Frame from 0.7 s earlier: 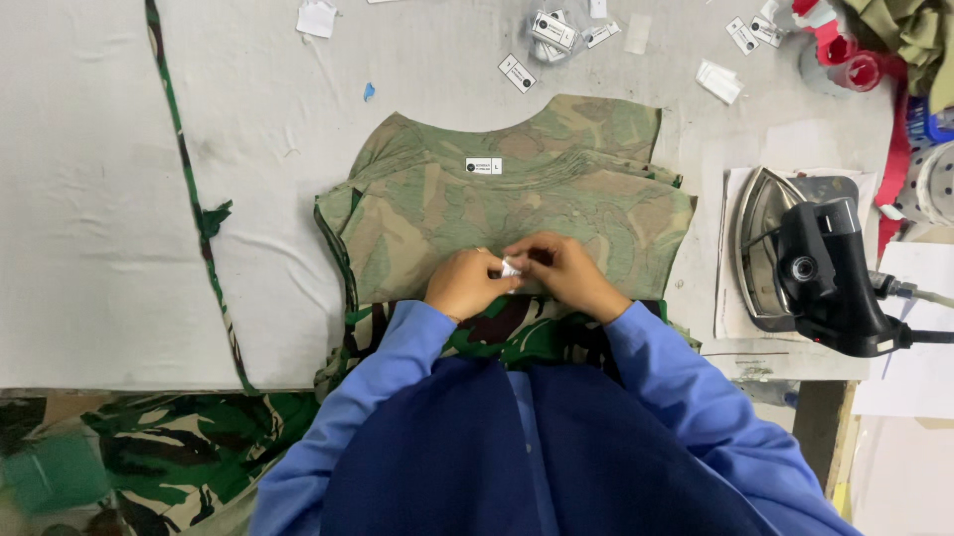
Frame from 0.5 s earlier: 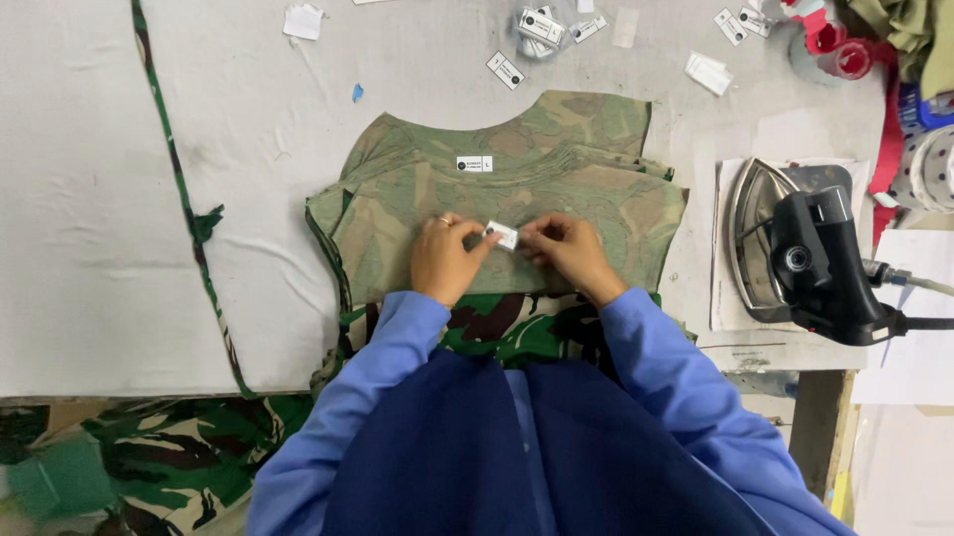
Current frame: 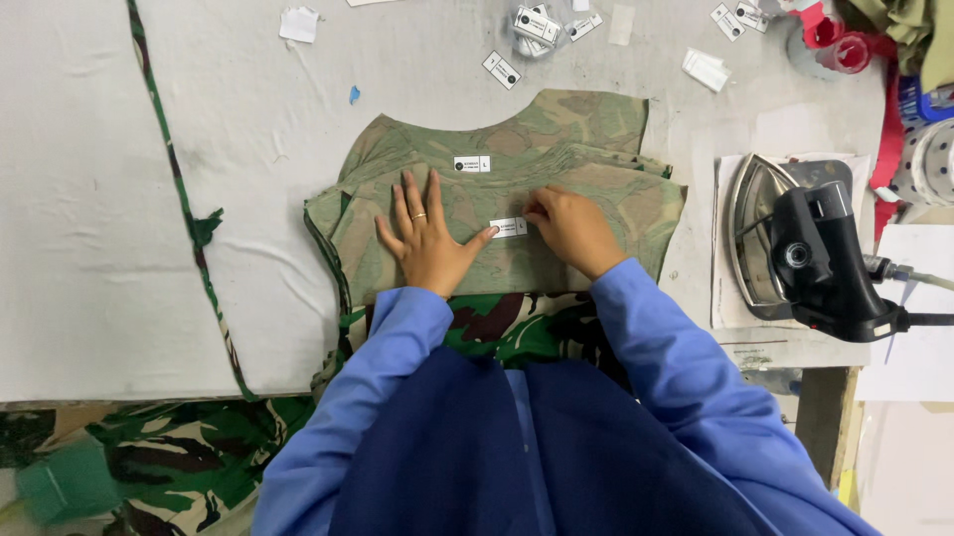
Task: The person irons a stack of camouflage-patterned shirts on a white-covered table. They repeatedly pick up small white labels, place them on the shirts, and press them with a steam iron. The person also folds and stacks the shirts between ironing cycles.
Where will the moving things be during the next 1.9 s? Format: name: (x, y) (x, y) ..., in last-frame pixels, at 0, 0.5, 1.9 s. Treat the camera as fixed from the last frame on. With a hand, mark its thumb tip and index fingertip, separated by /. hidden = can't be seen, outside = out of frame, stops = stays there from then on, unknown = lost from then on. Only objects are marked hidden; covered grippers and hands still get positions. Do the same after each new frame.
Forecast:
black and silver steam iron: (806, 250) (806, 250) (625, 215)
left hand: (491, 235)/(434, 173) (492, 233)/(433, 173) (359, 189)/(346, 175)
right hand: (528, 217)/(535, 211) (520, 227)/(556, 211) (575, 238)/(585, 192)

